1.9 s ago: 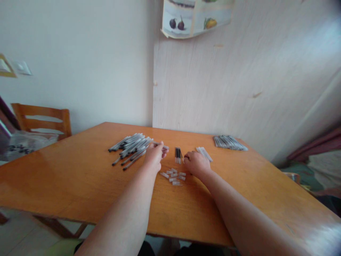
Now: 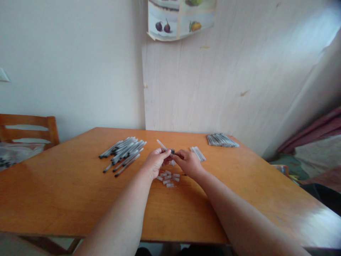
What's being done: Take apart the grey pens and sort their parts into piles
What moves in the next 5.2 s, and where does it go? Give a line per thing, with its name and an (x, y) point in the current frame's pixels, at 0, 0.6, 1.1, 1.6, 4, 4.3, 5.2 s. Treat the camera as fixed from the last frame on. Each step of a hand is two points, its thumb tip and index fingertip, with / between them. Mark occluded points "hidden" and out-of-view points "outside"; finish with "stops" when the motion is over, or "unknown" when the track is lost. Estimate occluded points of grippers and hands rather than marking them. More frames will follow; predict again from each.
grey translucent pen barrel: (165, 148) (195, 145) (198, 152) (201, 153) stops
grey pen (barrel): hidden hidden hidden hidden (143, 161) (147, 159) (171, 156)
left hand: (172, 151)/(171, 153) (169, 149)/(167, 150) (165, 148)/(163, 150) (165, 148)/(163, 150) (147, 160)/(146, 161) (148, 158)/(147, 161) (179, 154)/(178, 161)
right hand: (173, 155)/(175, 160) (199, 151)/(200, 155) (203, 156)/(205, 159) (203, 157)/(205, 159) (192, 149)/(192, 154) (188, 150)/(189, 157) (178, 150)/(177, 157)

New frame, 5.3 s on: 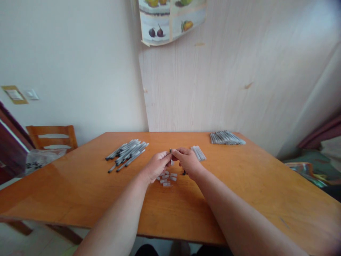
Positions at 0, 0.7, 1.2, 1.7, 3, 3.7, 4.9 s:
grey pen (barrel): (167, 156) (169, 155) (169, 155) (170, 154) (154, 158) (154, 158) (161, 146)
clear pen cap: hidden hidden hidden (175, 150) (171, 168) (171, 172) hidden
left hand: (174, 154)/(175, 160) (175, 153)/(176, 159) (175, 152)/(176, 160) (176, 152)/(176, 158) (158, 147)/(159, 149) (157, 146)/(158, 147) (165, 150)/(166, 148)
right hand: (173, 150)/(173, 157) (174, 148)/(173, 156) (174, 149)/(174, 156) (177, 147)/(176, 153) (176, 168)/(174, 169) (176, 170)/(175, 174) (170, 156)/(171, 163)

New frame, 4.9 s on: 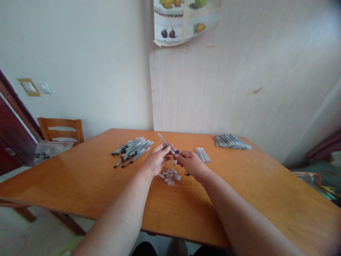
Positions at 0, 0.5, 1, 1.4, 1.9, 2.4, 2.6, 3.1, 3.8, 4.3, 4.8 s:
small black pen tip: (176, 154) (176, 153) (175, 154) (175, 154) (175, 154) (176, 155) (176, 156) (175, 156) (182, 157) (194, 165) hidden
right hand: (175, 156)/(176, 162) (176, 156)/(176, 160) (176, 155)/(178, 162) (175, 158)/(178, 160) (176, 156)/(178, 161) (177, 156)/(179, 162) (176, 158)/(179, 159) (177, 159)/(179, 159) (183, 159)/(184, 161) (195, 167)/(197, 168) unknown

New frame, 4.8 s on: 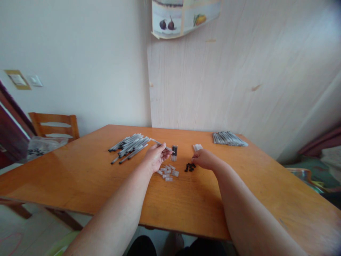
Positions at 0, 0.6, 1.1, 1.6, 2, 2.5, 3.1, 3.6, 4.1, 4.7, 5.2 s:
grey pen (barrel): (161, 145) (163, 145) (146, 144) (155, 146) (157, 144) (160, 144) (163, 145) (169, 144) (202, 140) (206, 149) (206, 151)
left hand: (166, 145)/(166, 147) (169, 145)/(167, 147) (149, 140)/(149, 142) (161, 143)/(159, 147) (164, 145)/(163, 149) (165, 146)/(164, 149) (168, 147)/(167, 151) (176, 149)/(177, 151) (167, 144)/(167, 147) (163, 144)/(162, 146) (161, 144)/(159, 147)

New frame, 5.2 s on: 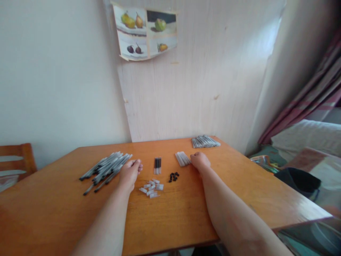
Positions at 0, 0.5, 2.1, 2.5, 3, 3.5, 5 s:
grey pen with black end: hidden hidden hidden (105, 184) (106, 184) (107, 185) (147, 164)
left hand: (142, 160)/(141, 163) (141, 161)/(140, 165) (110, 181)/(110, 178) (102, 189)/(102, 184) (103, 191)/(103, 187) (104, 191)/(104, 190) (140, 166)/(136, 161)
right hand: (193, 157)/(193, 160) (195, 154)/(194, 158) (189, 143)/(188, 146) (179, 156)/(179, 154) (176, 159)/(175, 159) (175, 161)/(174, 161) (160, 171)/(163, 175)

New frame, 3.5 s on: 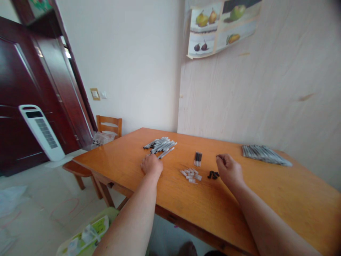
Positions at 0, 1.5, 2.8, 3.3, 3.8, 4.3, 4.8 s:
grey pen with black end: (158, 156) (193, 151) (188, 151) (178, 151) stops
clear pen cap: hidden (204, 160) (200, 163) (202, 165) (216, 162) (207, 169) (198, 179)
left hand: (156, 160)/(155, 159) (186, 151)/(182, 146) (194, 152)/(192, 154) (183, 149)/(182, 153) (182, 149)/(180, 153) stops
right hand: (218, 158)/(217, 158) (203, 161)/(205, 166) (198, 163)/(200, 170) (201, 164)/(203, 171) (215, 162)/(217, 167) (209, 169)/(209, 171) (202, 182)/(201, 181)

